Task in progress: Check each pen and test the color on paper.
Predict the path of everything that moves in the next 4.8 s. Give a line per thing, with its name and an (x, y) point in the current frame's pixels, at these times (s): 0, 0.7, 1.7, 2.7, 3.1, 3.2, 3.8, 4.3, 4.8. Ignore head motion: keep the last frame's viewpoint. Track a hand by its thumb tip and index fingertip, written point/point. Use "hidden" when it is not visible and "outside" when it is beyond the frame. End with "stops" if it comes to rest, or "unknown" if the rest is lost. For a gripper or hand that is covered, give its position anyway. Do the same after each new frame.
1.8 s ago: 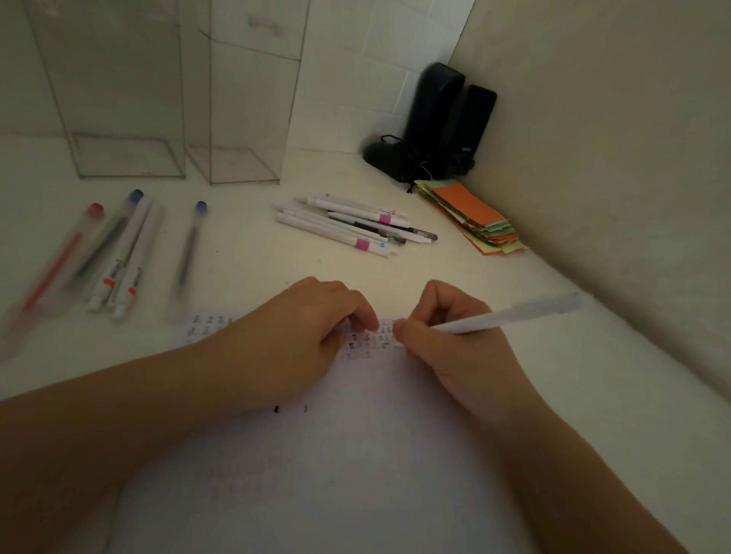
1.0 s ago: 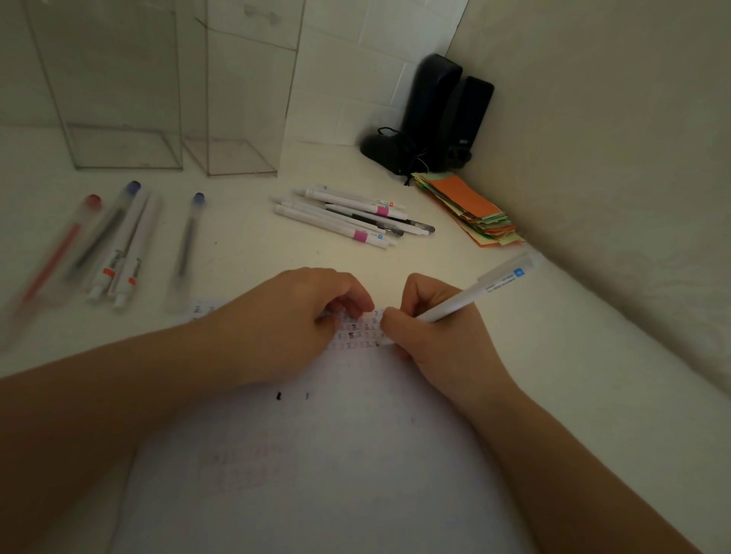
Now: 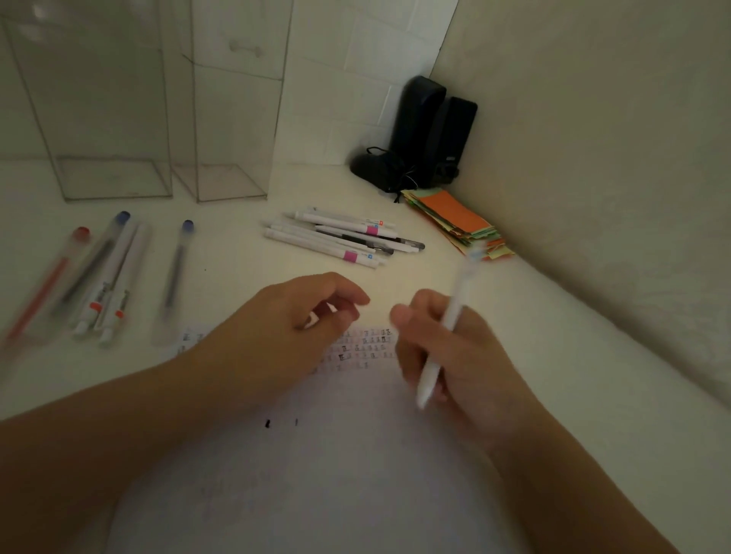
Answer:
white click pen with blue label: (449, 326) (377, 364) (168, 287) stops
white pen with pink band: (321, 248) (321, 248) (321, 248) (397, 259) (420, 322) (421, 325) (468, 313) (443, 308) (442, 311)
left hand: (363, 304)/(386, 295) (394, 322)/(402, 248) (327, 355)/(337, 337) (362, 328)/(368, 271) (374, 330)/(359, 338) (379, 330)/(362, 338) (350, 402)/(373, 317) (348, 383)/(355, 330) (347, 383)/(355, 328)
right hand: (371, 326)/(414, 346) (317, 373)/(321, 361) (376, 275)/(364, 260) (368, 284)/(366, 277) (379, 292)/(370, 328) (381, 294)/(376, 332) (399, 303)/(420, 319) (380, 322)/(404, 329) (379, 320)/(403, 330)

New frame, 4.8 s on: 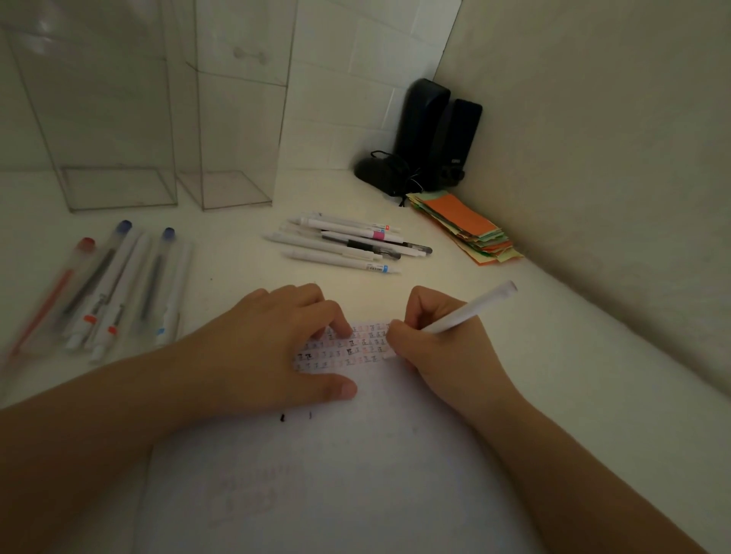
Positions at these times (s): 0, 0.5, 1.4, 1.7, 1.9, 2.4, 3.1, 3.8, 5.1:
white pen with pink band: (453, 319) (456, 320) (428, 327) (425, 336) (442, 338) (434, 348) outside hidden hidden
left hand: (359, 396)/(364, 337) (358, 399)/(365, 340) (360, 341)/(347, 345) (366, 350)/(352, 352) (368, 349)/(369, 344) (372, 365)/(369, 369) outside/(613, 531) unknown
right hand: (389, 328)/(414, 338) (390, 331)/(420, 340) (407, 302)/(415, 332) (391, 311)/(403, 341) (402, 300)/(412, 339) (379, 311)/(405, 350) outside outside (351, 259)/(345, 240)

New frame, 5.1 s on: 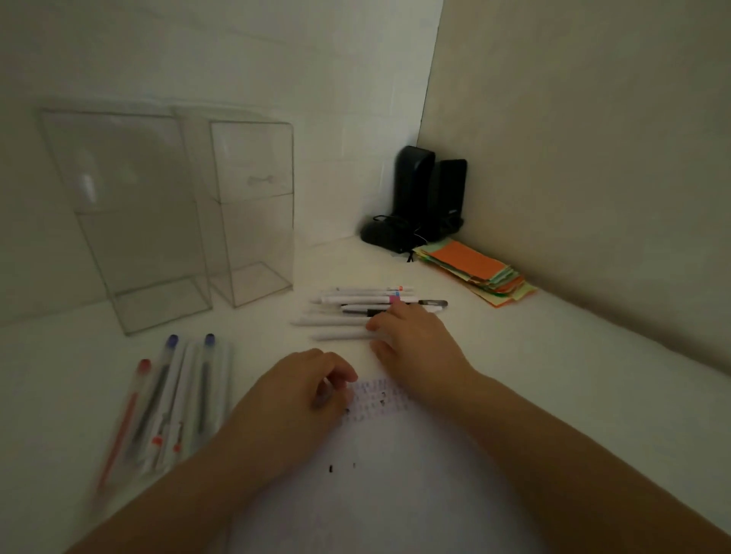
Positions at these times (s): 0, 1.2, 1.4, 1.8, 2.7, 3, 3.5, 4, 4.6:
white click pen with blue band: (354, 335) (404, 376) (409, 365) (468, 344) (460, 354) (459, 355) (458, 355) (439, 397) (381, 395)
left hand: (355, 383)/(361, 379) (402, 402)/(400, 407) (407, 398)/(402, 407) (399, 463)/(396, 397) (394, 458)/(390, 400) (392, 458)/(389, 400) (394, 460)/(389, 404) (411, 443)/(404, 371) (407, 449)/(398, 409)
right hand: (372, 332)/(364, 313) (438, 321)/(430, 343) (453, 310)/(403, 363) (434, 337)/(451, 353) (400, 375)/(422, 381) (400, 377)/(425, 382) (399, 378)/(427, 383) (385, 364)/(385, 373) (379, 383)/(365, 329)

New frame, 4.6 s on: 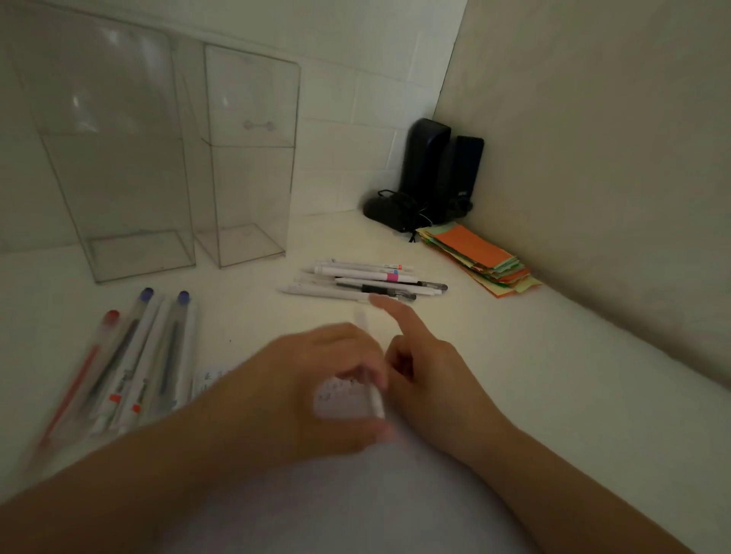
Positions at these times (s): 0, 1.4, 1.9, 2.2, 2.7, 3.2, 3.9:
white click pen with blue band: (370, 371) (194, 357) stops
white click pen with black label: (335, 292) (381, 341) (400, 339) (392, 344) (461, 339) (475, 349) (470, 338)
left hand: (394, 432)/(388, 387) (349, 348)/(353, 335) (370, 353)/(377, 353) (367, 355)/(373, 348) (385, 443)/(394, 358) (377, 444)/(380, 373) (374, 441)/(376, 378)
right hand: (369, 359)/(359, 300) (401, 334)/(391, 336) (489, 274)/(439, 310) (459, 284)/(438, 315) (435, 307)/(415, 353) (399, 351)/(423, 359) (399, 354)/(422, 362)

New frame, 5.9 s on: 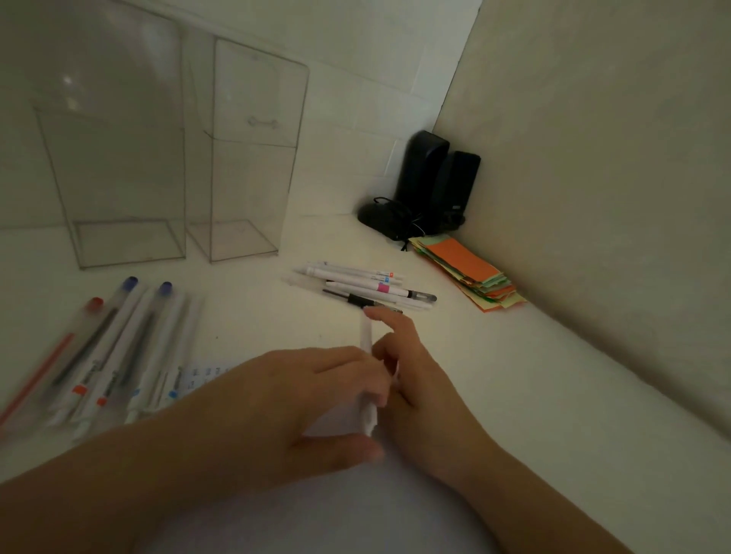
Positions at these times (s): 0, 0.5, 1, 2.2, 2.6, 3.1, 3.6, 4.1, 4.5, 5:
white click pen with black label: (368, 375) hidden hidden (203, 346) stops
clear gel pen with black grip and cap: (346, 297) (346, 297) (342, 301) (425, 381) (472, 354) (466, 351) (467, 353) (465, 352) (487, 356) (448, 377)
left hand: (384, 452)/(398, 388) (304, 355)/(259, 363) (323, 346)/(304, 365) (369, 388)/(370, 387) (364, 406)/(364, 348) (370, 423)/(360, 361) (361, 438)/(362, 364) (370, 427)/(362, 362) (360, 437)/(367, 361) (345, 348)/(349, 354)
right hand: (372, 370)/(353, 317) (382, 343)/(382, 305) (357, 296)/(357, 291) (374, 368)/(382, 391) (413, 321)/(413, 354) (398, 361)/(424, 373) (396, 362)/(421, 376) (396, 364)/(418, 377) (411, 349)/(431, 364) (425, 357)/(384, 363)

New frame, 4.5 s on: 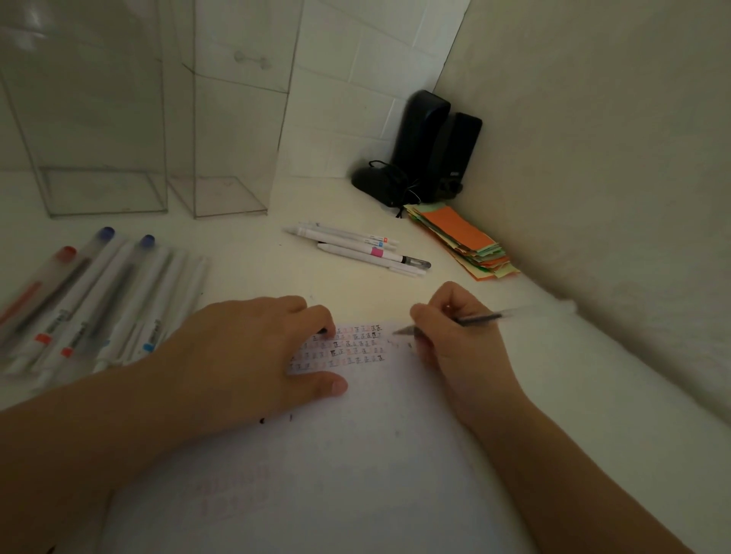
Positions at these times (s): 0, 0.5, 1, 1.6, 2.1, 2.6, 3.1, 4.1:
clear gel pen with black grip and cap: (482, 319) (445, 333) (432, 348) (293, 272) (261, 280) (228, 289) stops
white click pen with blue label: (371, 259) (371, 259) (371, 259) (371, 259) (371, 259) (363, 271) (358, 298) (402, 306)
white pen with pink band: (348, 244) (348, 244) (348, 244) (348, 244) (348, 244) (345, 267) (339, 272) (339, 272)
clear gel pen with black grip and cap: (384, 255) (384, 255) (384, 255) (384, 255) (384, 255) (368, 260) (375, 261) (375, 261)
left hand: (352, 391)/(360, 321) (337, 305)/(342, 311) (369, 351)/(369, 327) (291, 283)/(303, 271) (256, 293)/(246, 284) (342, 372)/(333, 367) (331, 350)/(322, 315) (375, 324)/(354, 341)
right hand: (404, 311)/(425, 326) (423, 310)/(379, 319) (391, 318)/(370, 345) (387, 295)/(382, 284) (401, 281)/(401, 268) (385, 268)/(378, 259) (394, 314)/(379, 314) (421, 287)/(355, 301)

